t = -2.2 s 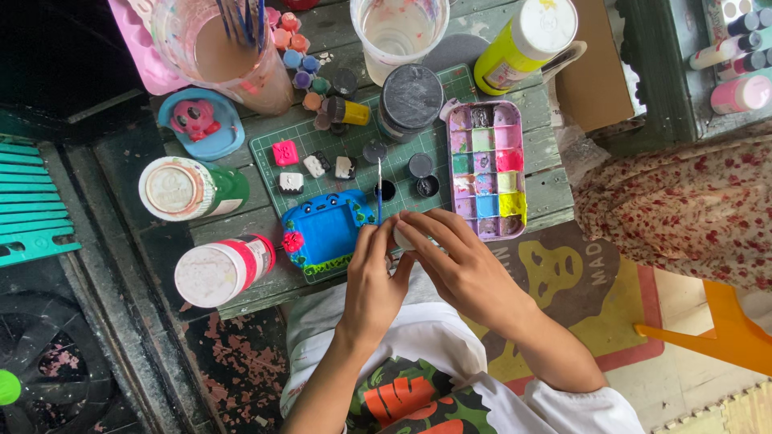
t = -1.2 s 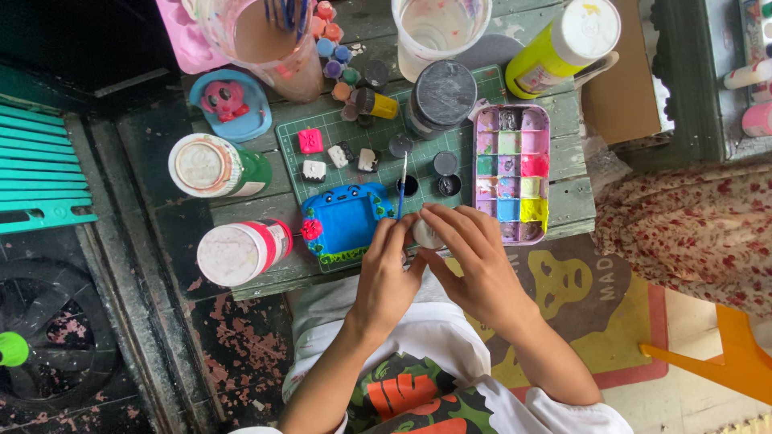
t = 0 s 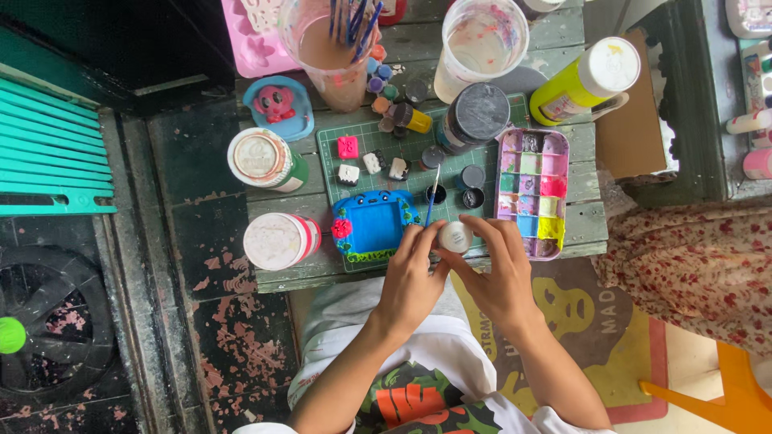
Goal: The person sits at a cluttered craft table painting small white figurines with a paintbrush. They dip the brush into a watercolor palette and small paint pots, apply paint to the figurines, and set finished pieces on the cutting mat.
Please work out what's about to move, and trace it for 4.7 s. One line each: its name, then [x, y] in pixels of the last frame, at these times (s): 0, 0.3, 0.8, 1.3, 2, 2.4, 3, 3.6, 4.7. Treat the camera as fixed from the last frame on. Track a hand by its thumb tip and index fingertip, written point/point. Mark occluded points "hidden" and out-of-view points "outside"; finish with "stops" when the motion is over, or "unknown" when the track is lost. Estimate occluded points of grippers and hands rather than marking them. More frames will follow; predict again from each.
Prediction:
blue-handled paintbrush: [432, 203] [397, 205] [365, 213] [381, 18] [347, 27] [340, 27] [336, 11] [340, 21] [342, 27]
crumpled paint-stained tissue: hidden [401, 285] hidden hidden [413, 310] [408, 306] [413, 300] [405, 303] [393, 270]
left hand: [449, 257]/[444, 221] [434, 271]/[423, 234] [393, 262]/[408, 228] [412, 292]/[427, 277] [418, 322]/[420, 300] [421, 317]/[421, 290] [423, 313]/[422, 283] [417, 316]/[418, 291] [399, 286]/[405, 265]
right hand: [443, 254]/[466, 216] [459, 265]/[474, 242] [428, 289]/[402, 278] [397, 4]/[396, 1] [359, 5]/[359, 1] outside outside [346, 3]/outside [351, 7]/[351, 2]

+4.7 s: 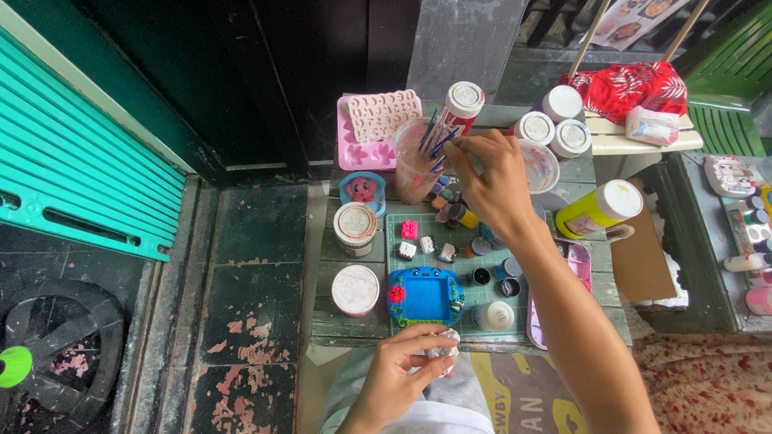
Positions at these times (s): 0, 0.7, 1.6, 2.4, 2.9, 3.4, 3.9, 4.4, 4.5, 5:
blue-handled paintbrush: [440, 159] [445, 160] [446, 161] [481, 157] [484, 168] [484, 173] [465, 166] [455, 153] [455, 155] [453, 161]
crumpled paint-stained tissue: [444, 346] [451, 275] [465, 296] [459, 299] [455, 274] [454, 277] [460, 286] [458, 289] [458, 290] [461, 296]
left hand: [448, 362]/[455, 343] [458, 300]/[459, 284] [474, 313]/[453, 311] [472, 306]/[476, 286] [462, 287]/[459, 259] [462, 292]/[456, 264] [468, 298]/[465, 270] [465, 300]/[464, 273] [465, 301]/[464, 275] [469, 306]/[467, 280]
right hand: [450, 150]/[448, 146] [460, 158]/[455, 152] [464, 156]/[460, 145] [522, 165]/[513, 154] [532, 175]/[531, 174] [539, 184]/[546, 180] [505, 168]/[509, 163] [467, 164]/[470, 156] [469, 162]/[472, 154] [473, 156]/[480, 152]

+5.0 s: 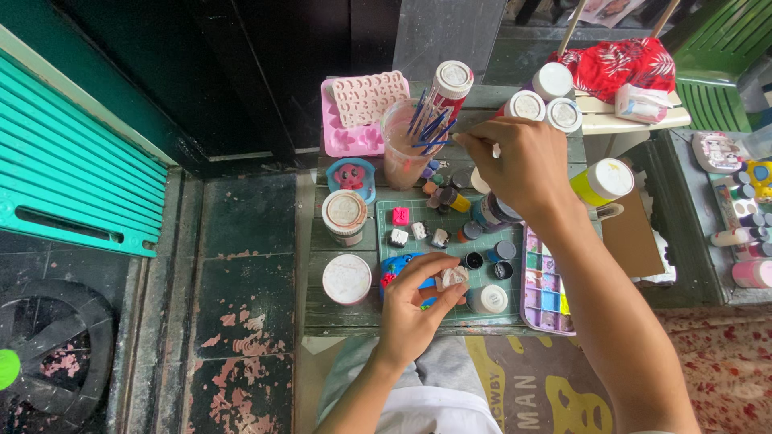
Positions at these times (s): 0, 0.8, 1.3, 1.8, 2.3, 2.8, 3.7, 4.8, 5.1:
blue-handled paintbrush: [442, 141] [479, 144] [500, 234] [494, 329] [496, 348] [497, 358] [487, 370] [497, 366] [511, 370]
crumpled paint-stained tissue: [454, 278] [448, 269] [442, 281] [466, 308] [470, 326] [472, 336] [472, 350] [460, 327] [467, 331]
left hand: [461, 288]/[459, 263] [456, 284]/[448, 250] [444, 296]/[418, 253] [465, 329]/[436, 266] [475, 347]/[440, 267] [480, 355]/[445, 274] [479, 366]/[440, 276] [466, 339]/[415, 261] [472, 350]/[422, 263]
right hand: [462, 136]/[469, 131] [520, 153]/[525, 150] [560, 276]/[546, 283] [543, 353]/[533, 353] [535, 367]/[537, 367] [531, 378]/[537, 370] [528, 388]/[520, 398] [538, 393]/[544, 391] [554, 393]/[557, 387]

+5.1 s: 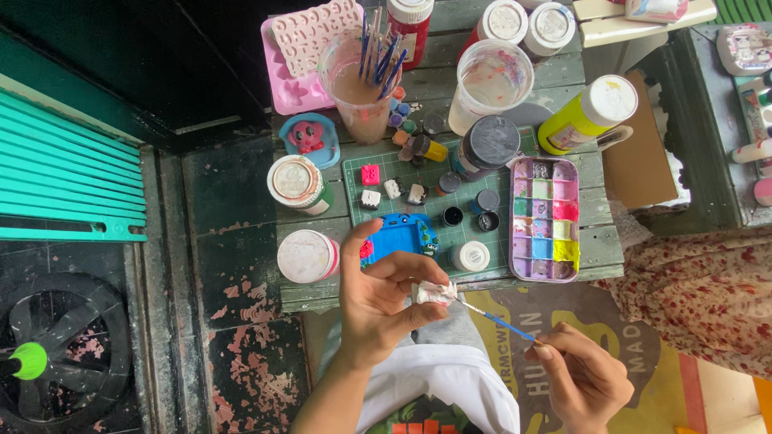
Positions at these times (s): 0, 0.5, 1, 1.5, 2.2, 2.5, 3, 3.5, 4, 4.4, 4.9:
blue-handled paintbrush: [498, 321] [494, 324] [489, 324] [522, 345] [501, 331] [505, 326] [517, 328] [512, 325] [505, 324] [498, 158] [377, 67]
crumpled paint-stained tissue: [434, 293] [438, 303] [432, 303] [455, 319] [455, 304] [461, 298] [444, 288] [455, 298] [441, 300] [429, 292] [430, 277]
left hand: [441, 313]/[381, 222] [447, 320]/[400, 236] [446, 316]/[409, 255] [465, 325]/[426, 297] [464, 312]/[432, 291] [469, 305]/[437, 284] [451, 298]/[417, 258] [464, 314]/[432, 269] [450, 307]/[413, 268] [442, 304]/[408, 265] [437, 296]/[408, 256]
right hand: [544, 340]/[547, 334] [534, 339]/[541, 335] [533, 334]/[536, 338] [562, 363]/[547, 352] [542, 335]/[531, 334] [528, 334]/[527, 340] [535, 338]/[550, 331] [530, 334]/[544, 328] [533, 332]/[543, 328] [553, 182]/[561, 170] [396, 58]/[391, 59]

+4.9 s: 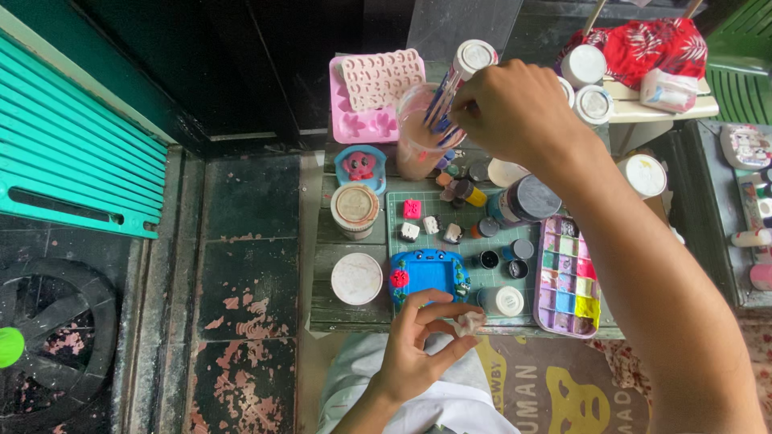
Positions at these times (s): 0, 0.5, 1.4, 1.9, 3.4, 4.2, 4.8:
blue-handled paintbrush: [446, 125] [452, 109] [495, 150] [507, 338] [501, 358] [511, 359] [504, 360]
crumpled paint-stained tissue: [468, 323] [468, 315] [461, 302] [473, 306] [476, 317] [455, 305] [474, 325]
left hand: [472, 343]/[448, 300] [463, 332]/[450, 290] [464, 316]/[461, 287] [473, 321]/[465, 302] [481, 339]/[442, 283] [465, 318]/[432, 274] [487, 346]/[442, 270]
right hand: [466, 120]/[460, 121] [478, 105]/[486, 104] [536, 158]/[538, 155] [542, 355]/[529, 360] [523, 378]/[525, 373] [534, 382]/[535, 379] [525, 380]/[526, 375]

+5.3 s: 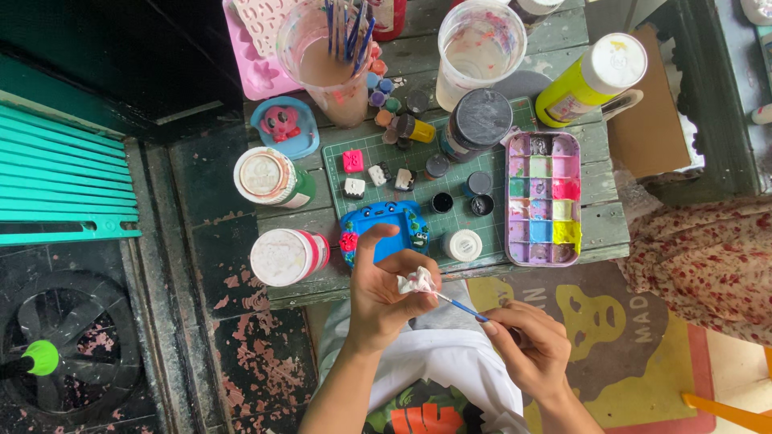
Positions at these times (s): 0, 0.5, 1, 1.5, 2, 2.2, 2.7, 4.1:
blue-handled paintbrush: [463, 307] [555, 285] [496, 260] [607, 248] [578, 255] [567, 238] [550, 200] [581, 217]
crumpled paint-stained tissue: [417, 282] [395, 254] [416, 270] hidden hidden hidden hidden hidden
small white-capped paint bottle: [462, 245] [462, 245] [462, 245] [490, 267] [484, 267] [482, 256] [473, 231] [499, 104]
small orange paint pot with dark lid: [437, 166] [437, 166] [437, 166] [437, 166] [437, 166] [437, 166] [437, 166] [494, 220]
left hand: [436, 303]/[396, 227] [408, 263]/[404, 238] [426, 279]/[434, 258] [493, 295]/[474, 245] [485, 292]/[471, 246] [478, 278]/[468, 237] [462, 250]/[457, 206] [495, 236]/[486, 193]
right hand: [485, 322]/[488, 317] [530, 295]/[532, 307] [456, 270]/[477, 241] [510, 279]/[554, 277] [505, 282]/[564, 276] [496, 274]/[518, 245] [480, 252]/[505, 210] [502, 244]/[562, 245]

